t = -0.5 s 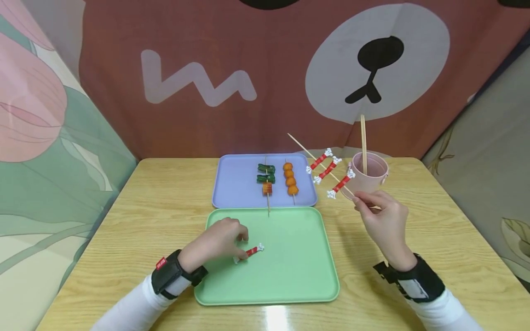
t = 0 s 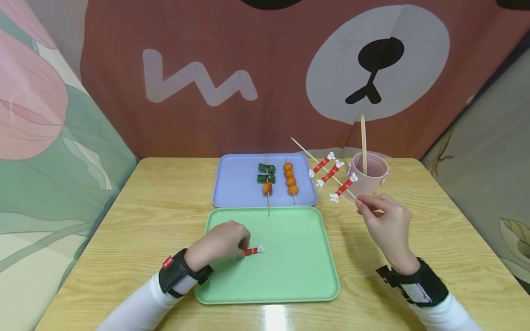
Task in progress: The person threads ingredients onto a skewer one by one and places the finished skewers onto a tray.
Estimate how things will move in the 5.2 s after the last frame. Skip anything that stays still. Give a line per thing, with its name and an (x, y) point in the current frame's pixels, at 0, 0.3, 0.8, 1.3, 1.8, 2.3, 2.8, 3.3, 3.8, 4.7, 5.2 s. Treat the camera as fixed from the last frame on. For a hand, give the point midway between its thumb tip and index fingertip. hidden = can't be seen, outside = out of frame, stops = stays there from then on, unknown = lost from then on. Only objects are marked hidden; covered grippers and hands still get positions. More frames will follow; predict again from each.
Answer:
wooden skewer with red and white pieces: (330, 174) (332, 172) (334, 170) (321, 169) (307, 173) (292, 169) (282, 173) (283, 173) (283, 174) stops
red piece with white ends: (251, 251) (251, 253) (250, 244) (248, 194) (238, 163) (236, 146) (234, 139) stops
left hand: (246, 255) (246, 253) (244, 245) (244, 196) (234, 167) (232, 151) (230, 145) stops
right hand: (362, 200) (364, 199) (366, 196) (354, 193) (341, 196) (326, 192) (318, 196) (318, 196) (318, 196) (316, 203) (314, 204)

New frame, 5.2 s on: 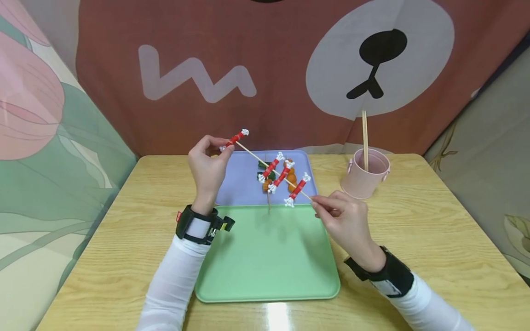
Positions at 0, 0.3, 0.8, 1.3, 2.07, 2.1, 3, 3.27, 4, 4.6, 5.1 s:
wooden skewer with red and white pieces: (281, 177) (277, 178) (278, 178) (279, 177) (278, 175) (278, 175) (279, 176) (278, 179) (253, 177) (243, 177) (244, 180)
red piece with white ends: (235, 139) (235, 138) (234, 138) (234, 139) (245, 142) (245, 142) (261, 151) (264, 153) (248, 155) (242, 160) (243, 166)
left hand: (231, 143) (232, 143) (231, 142) (231, 142) (242, 147) (243, 147) (258, 156) (260, 158) (215, 160) (188, 167) (177, 171)
right hand: (315, 203) (310, 209) (310, 206) (314, 206) (310, 203) (310, 203) (307, 208) (300, 213) (260, 209) (244, 203) (244, 206)

